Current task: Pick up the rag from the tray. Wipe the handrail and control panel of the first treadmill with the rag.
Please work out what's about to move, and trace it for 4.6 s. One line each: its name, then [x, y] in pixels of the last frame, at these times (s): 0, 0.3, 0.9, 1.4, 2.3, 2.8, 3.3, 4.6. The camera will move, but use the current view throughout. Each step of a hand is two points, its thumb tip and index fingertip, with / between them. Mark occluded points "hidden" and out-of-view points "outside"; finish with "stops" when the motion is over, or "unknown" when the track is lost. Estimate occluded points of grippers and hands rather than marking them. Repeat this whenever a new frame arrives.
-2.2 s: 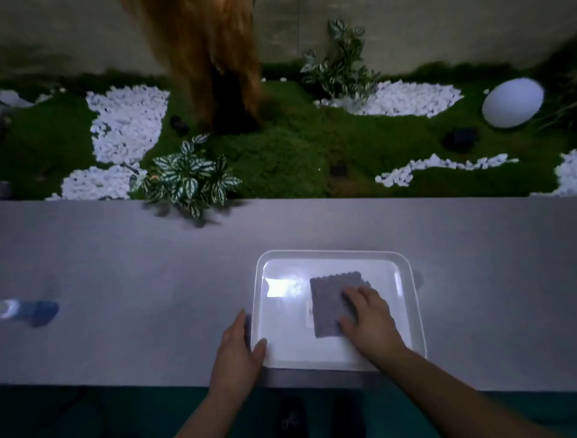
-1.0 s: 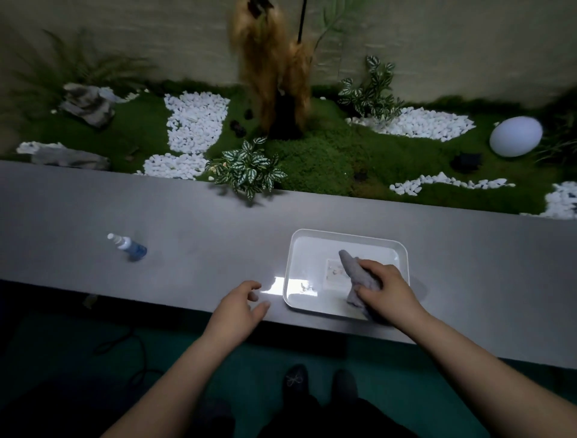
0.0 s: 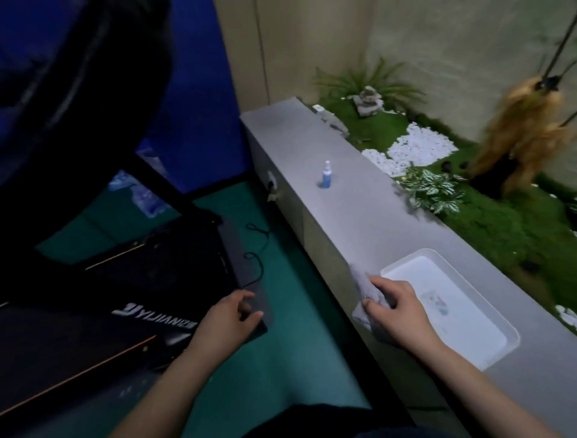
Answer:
gray cloth rag: [369, 298] [287, 315] [63, 347] outside outside outside outside outside
left hand: [261, 312]/[254, 294] [181, 347]/[174, 325] outside outside outside outside outside outside
right hand: [368, 303]/[357, 291] [280, 318]/[275, 296] [48, 352]/[59, 315] outside outside outside outside outside

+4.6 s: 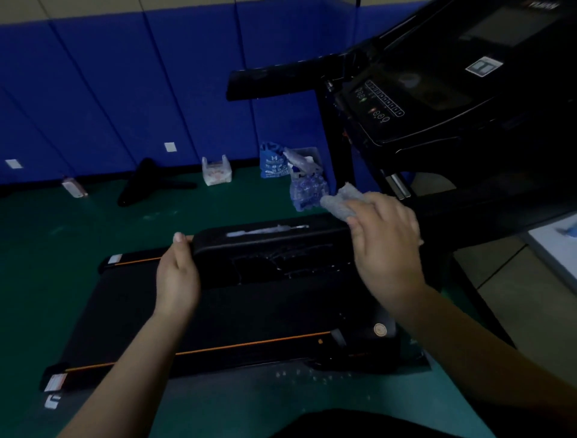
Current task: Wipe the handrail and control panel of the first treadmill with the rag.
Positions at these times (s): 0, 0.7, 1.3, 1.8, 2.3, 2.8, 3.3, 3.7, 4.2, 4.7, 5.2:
gray cloth rag: [347, 204] [216, 223] [233, 225] [355, 234] [382, 252] [383, 249] [338, 268] [264, 274] [252, 283] [237, 260] [214, 279]
left hand: [178, 232]/[209, 245] [203, 260]/[206, 242] [208, 257]/[206, 230] [219, 253]/[214, 227] [214, 254]/[211, 226] [215, 253]/[212, 225] [211, 259]/[216, 230] [209, 262]/[217, 228] [210, 264]/[219, 227] [208, 263]/[218, 229] [208, 262]/[220, 224]
right hand: [354, 214]/[349, 199] [218, 234]/[218, 218] [247, 245]/[242, 220] [351, 245]/[377, 224] [378, 257]/[415, 239] [373, 254]/[393, 242] [334, 271]/[353, 260] [258, 276]/[279, 266] [248, 279]/[283, 275] [226, 268]/[255, 245] [203, 281]/[241, 266]

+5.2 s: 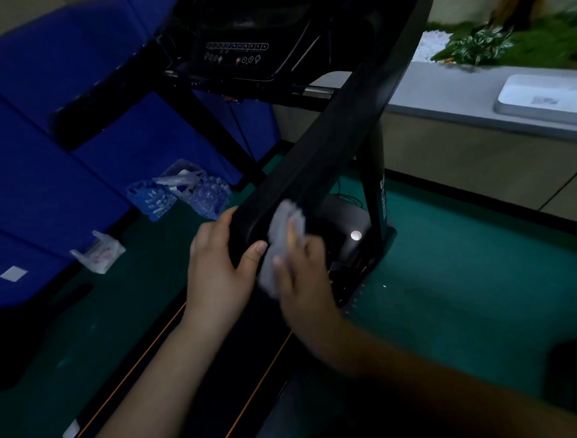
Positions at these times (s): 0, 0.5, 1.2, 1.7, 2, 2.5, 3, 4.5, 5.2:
gray cloth rag: [282, 244] [274, 252] [305, 243] [288, 296] [281, 250] [177, 221] [239, 223] [259, 200] [320, 124]
left hand: [261, 240]/[237, 204] [258, 240]/[237, 204] [259, 239]/[231, 206] [257, 238]/[231, 204] [212, 249]/[227, 237] [179, 221]/[177, 197] [238, 214]/[246, 202] [262, 207]/[266, 192] [317, 134]/[325, 109]
right hand: [275, 253]/[293, 213] [263, 262]/[289, 222] [308, 218]/[306, 220] [286, 272]/[277, 286] [278, 263]/[282, 225] [283, 196]/[294, 177] [270, 183]/[291, 171] [286, 143]/[322, 134] [300, 136]/[314, 130]

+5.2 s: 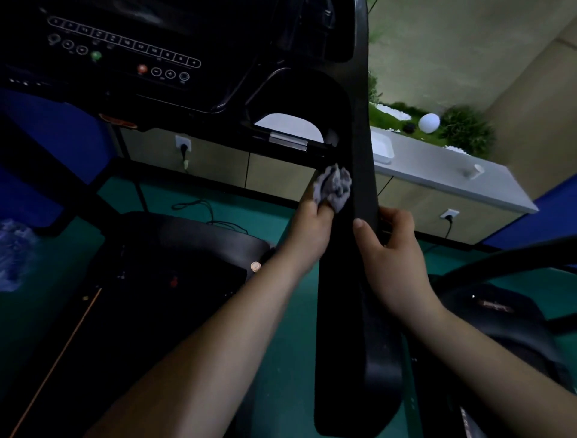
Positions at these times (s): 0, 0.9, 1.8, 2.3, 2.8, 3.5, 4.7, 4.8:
gray cloth rag: [333, 188] [313, 276] [323, 275] [259, 145] [317, 157] [289, 153] [258, 123] [249, 122]
left hand: [332, 199]/[335, 171] [319, 282]/[330, 253] [329, 269]/[336, 270] [253, 164]/[250, 106] [308, 146]/[326, 135] [261, 150]/[272, 140] [240, 146]/[260, 116] [223, 146]/[250, 114]
right hand: [355, 215]/[372, 208] [356, 215]/[370, 207] [355, 244]/[374, 221] [341, 177]/[365, 159] [341, 168]/[378, 143] [343, 171]/[378, 144] [339, 148]/[368, 132] [339, 149]/[369, 132]

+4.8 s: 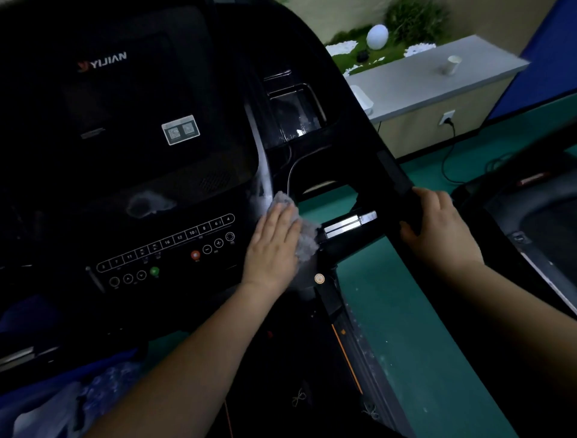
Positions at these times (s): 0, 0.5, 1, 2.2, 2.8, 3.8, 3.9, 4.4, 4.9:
gray cloth rag: [296, 228] [272, 169] [301, 152] [354, 132] [348, 112] [264, 12] [267, 12] [271, 22] [261, 51]
left hand: [290, 263]/[292, 221] [273, 187]/[266, 143] [303, 170]/[296, 124] [353, 148]/[359, 105] [340, 124]/[348, 84] [257, 17]/outside [267, 26]/outside [264, 37]/outside [274, 66]/[269, 41]
right hand: [402, 223]/[416, 189] [399, 222]/[413, 189] [397, 219]/[414, 189] [399, 215]/[415, 187] [391, 192]/[408, 170] [358, 157]/[379, 140] stops

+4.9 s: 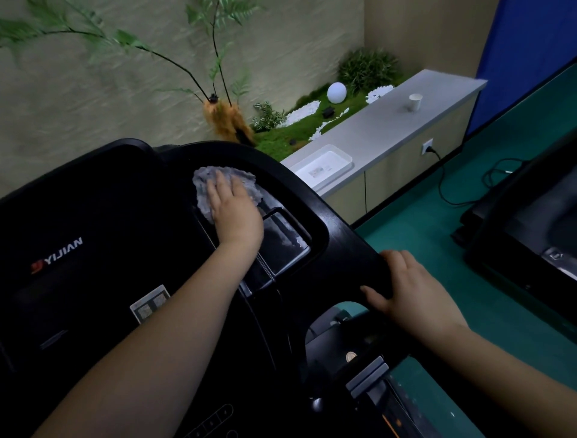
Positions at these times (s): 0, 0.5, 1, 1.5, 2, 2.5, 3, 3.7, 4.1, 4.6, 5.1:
gray cloth rag: [224, 188] [229, 184] [272, 236] [291, 249] [297, 245] [254, 199] [286, 235] [287, 243] [245, 233] [255, 268] [268, 224]
left hand: [241, 198]/[230, 175] [232, 190]/[228, 173] [280, 249]/[279, 234] [288, 257]/[297, 249] [299, 254]/[304, 242] [263, 216]/[256, 186] [281, 240]/[288, 227] [281, 250]/[293, 244] [235, 240]/[248, 229] [247, 276]/[263, 252] [263, 230]/[266, 214]

